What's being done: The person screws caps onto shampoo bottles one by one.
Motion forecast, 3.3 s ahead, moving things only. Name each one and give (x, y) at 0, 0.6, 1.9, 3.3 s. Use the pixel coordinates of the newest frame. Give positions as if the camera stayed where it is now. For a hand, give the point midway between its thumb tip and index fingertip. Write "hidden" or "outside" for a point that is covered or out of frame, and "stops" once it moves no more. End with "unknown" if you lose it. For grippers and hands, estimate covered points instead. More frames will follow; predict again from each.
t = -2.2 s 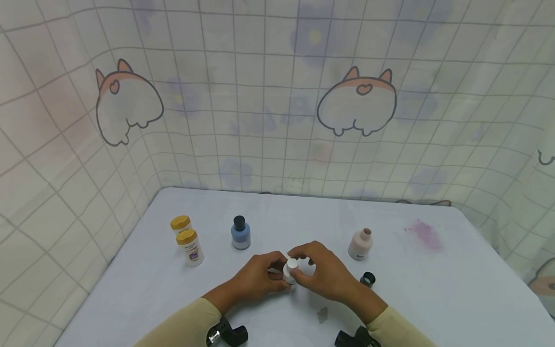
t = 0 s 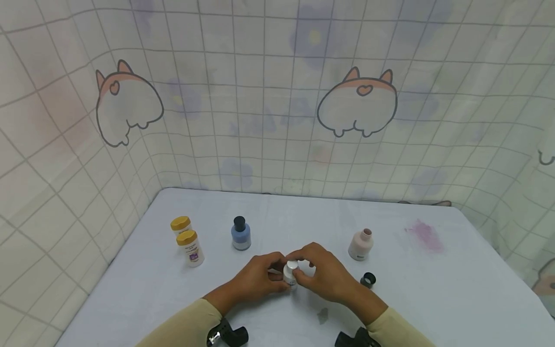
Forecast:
small white bottle: (290, 275) (289, 275) (288, 263) (284, 246)
small white cap: (292, 264) (292, 264) (288, 249) (285, 235)
left hand: (289, 273) (290, 273) (288, 257) (284, 244)
right hand: (289, 263) (290, 261) (311, 264) (323, 266)

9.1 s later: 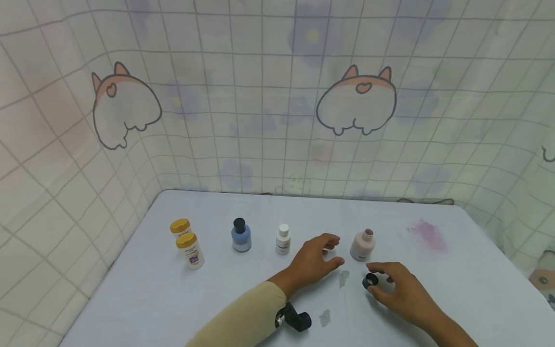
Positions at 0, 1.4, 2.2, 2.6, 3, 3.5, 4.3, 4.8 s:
pale pink bottle: (362, 246) (362, 246) (363, 244) (363, 244) (363, 244) (361, 247) (353, 254) (348, 260)
left hand: (338, 246) (353, 244) (357, 240) (360, 239) (359, 241) (356, 244) (349, 251) (344, 256)

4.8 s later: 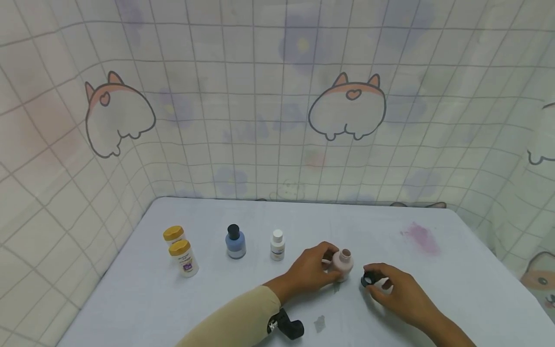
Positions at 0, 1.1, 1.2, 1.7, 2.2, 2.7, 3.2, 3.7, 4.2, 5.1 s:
pale pink bottle: (342, 264) (323, 274) (322, 275) (311, 280) (305, 283) stops
black bottle cap: (369, 279) (360, 278) (359, 278) (354, 279) (350, 279) (346, 279) (342, 277) (337, 274) (330, 273) (321, 273)
left hand: (338, 260) (321, 269) (319, 270) (309, 275) (303, 278) stops
right hand: (361, 277) (352, 274) (350, 275) (346, 277) (342, 277) (339, 277) (336, 277) (330, 272) (325, 271) (316, 271)

